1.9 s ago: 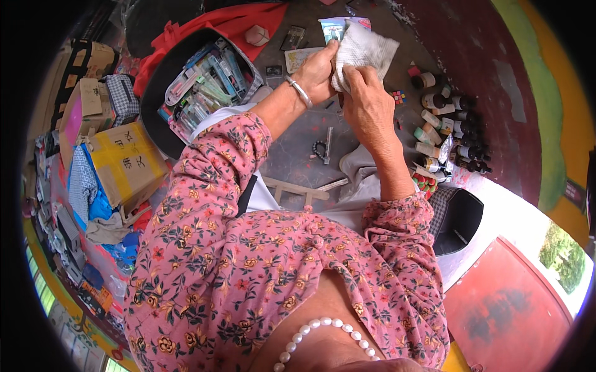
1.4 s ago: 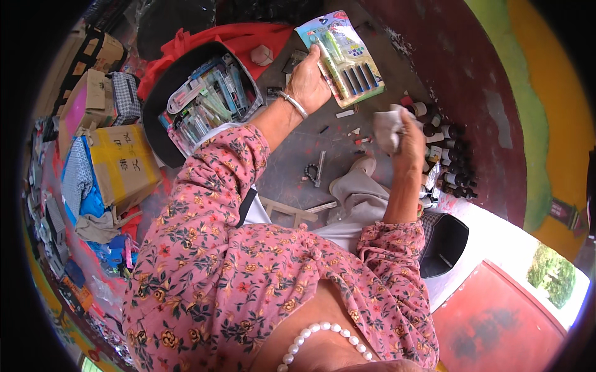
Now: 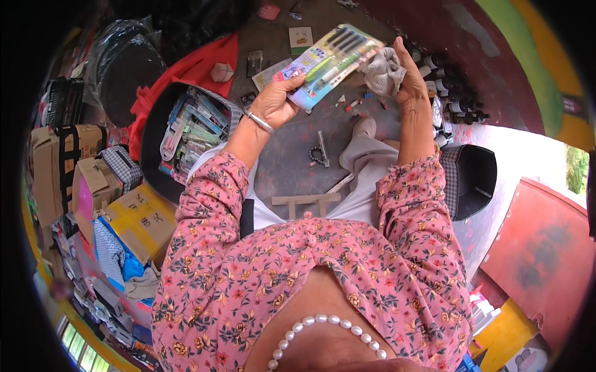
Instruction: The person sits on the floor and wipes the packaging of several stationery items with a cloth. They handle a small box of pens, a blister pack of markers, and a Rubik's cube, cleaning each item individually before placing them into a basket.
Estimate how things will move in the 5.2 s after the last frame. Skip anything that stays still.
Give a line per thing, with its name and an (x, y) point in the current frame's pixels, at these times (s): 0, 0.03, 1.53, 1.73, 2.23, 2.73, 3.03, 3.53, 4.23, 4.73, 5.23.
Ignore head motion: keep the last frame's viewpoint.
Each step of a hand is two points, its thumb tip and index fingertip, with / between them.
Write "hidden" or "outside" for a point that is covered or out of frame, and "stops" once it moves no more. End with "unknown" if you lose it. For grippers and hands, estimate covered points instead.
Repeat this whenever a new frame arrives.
colorful blister pack of pens: (331, 65) (326, 62) (318, 106) (321, 104) (324, 98) (313, 85) (315, 84) (313, 89) (312, 94) (301, 92) (304, 98)
grayish-white wiping cloth: (383, 72) (379, 71) (351, 90) (357, 91) (363, 84) (344, 77) (349, 67) (347, 82) (376, 64) (366, 43) (329, 54)
left hand: (303, 73)/(310, 68) (302, 72)/(309, 66) (320, 73)/(329, 81) (318, 78)/(325, 79) (316, 78)/(324, 76) (314, 73)/(314, 64) (320, 78)/(321, 68) (318, 78)/(319, 72) (308, 74)/(313, 68) (300, 75)/(303, 65) (303, 76)/(306, 61)
right hand: (396, 41)/(379, 47) (391, 42)/(375, 49) (338, 75)/(333, 80) (343, 74)/(338, 77) (352, 65)/(349, 71) (349, 76)/(352, 56) (351, 63)/(355, 42) (348, 73)/(351, 53) (389, 59)/(379, 44) (365, 54)/(373, 40) (327, 72)/(328, 50)

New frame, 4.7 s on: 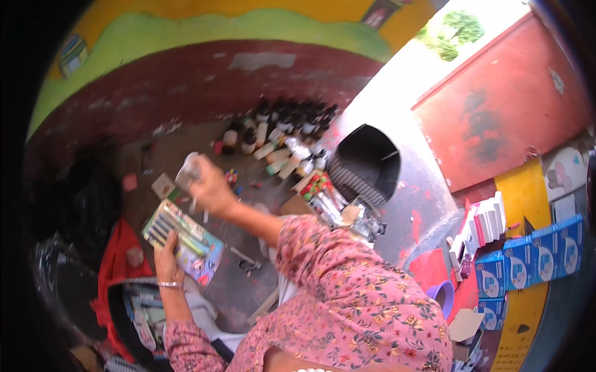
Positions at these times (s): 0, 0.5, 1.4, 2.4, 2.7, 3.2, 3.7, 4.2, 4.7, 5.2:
colorful blister pack of pens: (184, 242) (188, 245) (189, 241) (192, 235) (194, 231) (199, 233) (191, 235) (201, 242) (205, 244) (200, 236)
grayish-white wiping cloth: (189, 175) (173, 208) (182, 215) (210, 195) (205, 200) (200, 210) (192, 211) (194, 193) (206, 182) (214, 195)
left hand: (174, 231)/(172, 221) (174, 233)/(170, 218) (177, 229)/(178, 218) (176, 225)/(178, 218) (185, 223)/(189, 219) (192, 224)/(193, 229) (183, 229)/(184, 229) (193, 233)/(195, 231) (199, 234)/(200, 230) (187, 225)/(190, 220)
right hand: (194, 184)/(191, 168) (180, 223)/(171, 204) (188, 228)/(184, 215) (199, 182)/(200, 186) (197, 202)/(203, 194) (197, 212)/(199, 197) (197, 218)/(199, 210) (197, 200)/(202, 192) (205, 174)/(210, 171) (206, 180)/(205, 182)

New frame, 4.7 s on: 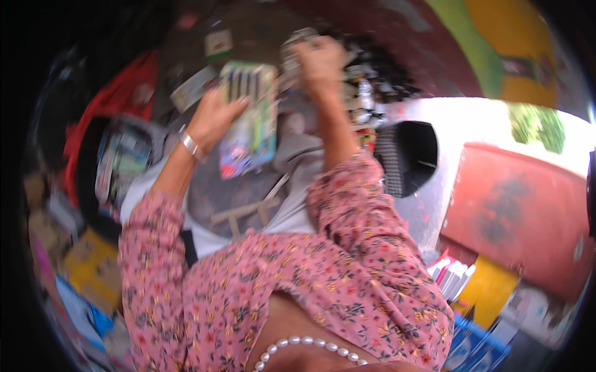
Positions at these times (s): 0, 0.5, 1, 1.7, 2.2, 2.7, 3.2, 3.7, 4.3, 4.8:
colorful blister pack of pens: (249, 117) (247, 106) (249, 110) (250, 111) (249, 112) (251, 119) (249, 115) (235, 121) (234, 104) (224, 88)
grayish-white wiping cloth: (295, 58) (297, 75) (272, 76) (267, 79) (297, 64) (278, 67) (269, 64) (244, 79) (284, 76) (268, 61)
left hand: (250, 102)/(252, 100) (244, 85)/(248, 83) (252, 94)/(249, 97) (254, 94)/(255, 93) (248, 92)/(255, 90) (255, 99)/(258, 96) (250, 104)/(257, 91) (242, 103)/(249, 91) (229, 92)/(240, 75) (218, 79)/(224, 63)
right hand: (303, 50)/(308, 51) (302, 55)/(298, 57) (268, 78)/(277, 68) (265, 80)/(275, 68) (294, 49)/(302, 51) (275, 62)/(283, 55) (270, 65)/(278, 60) (254, 87)/(258, 81) (288, 64)/(289, 65) (263, 61)/(260, 58)

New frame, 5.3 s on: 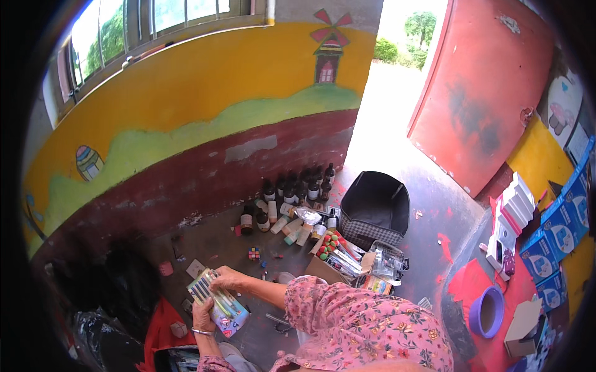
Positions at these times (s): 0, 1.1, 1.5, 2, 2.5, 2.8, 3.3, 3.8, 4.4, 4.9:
colorful blister pack of pens: (218, 302) (211, 310) (213, 316) (222, 317) (216, 311) (208, 296) (191, 278) (177, 306) (196, 303) (208, 301)
grayish-white wiping cloth: (211, 277) (214, 279) (207, 298) (203, 290) (219, 272) (226, 286) (226, 283) (227, 303) (238, 292) (203, 285)
left hand: (212, 298)/(208, 289) (192, 309)/(207, 291) (195, 312)/(209, 297) (209, 318)/(227, 300) (211, 311)/(214, 293) (229, 311)/(197, 287) (216, 306)/(203, 303) (188, 304)/(185, 296) (204, 304)/(200, 295) (216, 306)/(212, 299)
right hand: (212, 287)/(211, 285) (202, 271)/(206, 273) (198, 295)/(204, 289) (204, 294)/(203, 286) (205, 270)/(217, 267) (205, 281)/(215, 283) (214, 265)/(210, 266) (214, 276)/(217, 285) (219, 268)/(226, 264) (199, 281)/(205, 280)

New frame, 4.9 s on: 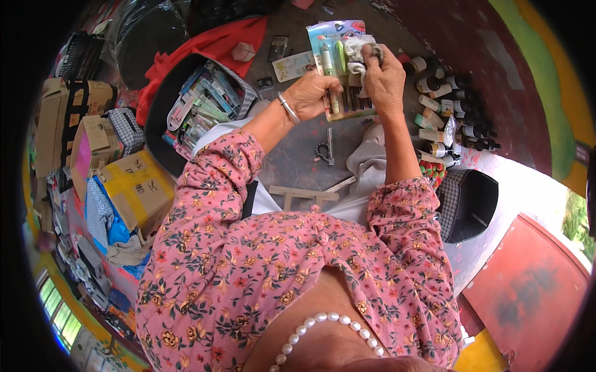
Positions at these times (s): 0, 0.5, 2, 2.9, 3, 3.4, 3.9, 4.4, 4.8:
colorful blister pack of pens: (343, 71) (339, 77) (319, 58) (338, 47) (332, 40) (183, 90) (185, 147) (191, 156) (185, 105)
grayish-white wiping cloth: (359, 54) (391, 71) (319, 79) (383, 108) (385, 102) (380, 96) (337, 168) (260, 168) (331, 156)
left hand: (341, 85)/(349, 74) (338, 88)/(342, 82) (314, 62)/(325, 59) (357, 63)/(352, 51) (356, 54)/(350, 44) (178, 87)/(177, 72) (187, 153)/(184, 150) (193, 160)/(192, 158) (183, 111)/(188, 112)
right hand: (366, 48)/(367, 54) (407, 47)/(389, 44) (334, 87)/(338, 81) (379, 75)/(377, 80) (385, 69)/(381, 77) (380, 62)/(375, 66) (333, 152)/(308, 113) (265, 171)/(244, 151) (333, 127)/(334, 114)

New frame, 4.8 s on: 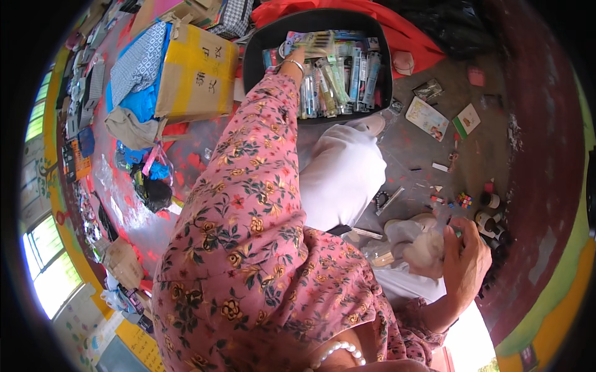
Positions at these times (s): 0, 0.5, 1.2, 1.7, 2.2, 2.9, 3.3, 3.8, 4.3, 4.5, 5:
colorful blister pack of pens: (309, 44) (320, 45) (291, 51) (280, 58) (294, 52) (301, 53) (307, 54) stops
grayish-white wiping cloth: (428, 247) (421, 234) (426, 222) (428, 216) (427, 216) (433, 227) (440, 221) (416, 166) (401, 150) (392, 174) (369, 178)
white illustrated card: (427, 118) (427, 118) (427, 118) (427, 118) (427, 118) (427, 118) (427, 118) (427, 118) (432, 127) (416, 160) (456, 187)
left hand: (304, 47)/(305, 52) (307, 71)/(308, 53) (295, 59)/(298, 50) (279, 60)/(279, 53) (289, 63)/(290, 43) (487, 132)/(505, 111) (444, 69)/(444, 61) (443, 83)/(439, 68) (450, 132)/(449, 118) (448, 134)/(449, 122) (455, 139)/(456, 129)
right hand: (450, 231)/(458, 224) (445, 214)/(447, 216) (447, 206)/(449, 209) (439, 209)/(444, 209) (437, 209)/(442, 209) (404, 211)/(410, 211) (460, 203)/(458, 203) (432, 153)/(431, 143) (410, 135)/(413, 130) (401, 163)/(402, 158) (375, 169)/(377, 166)

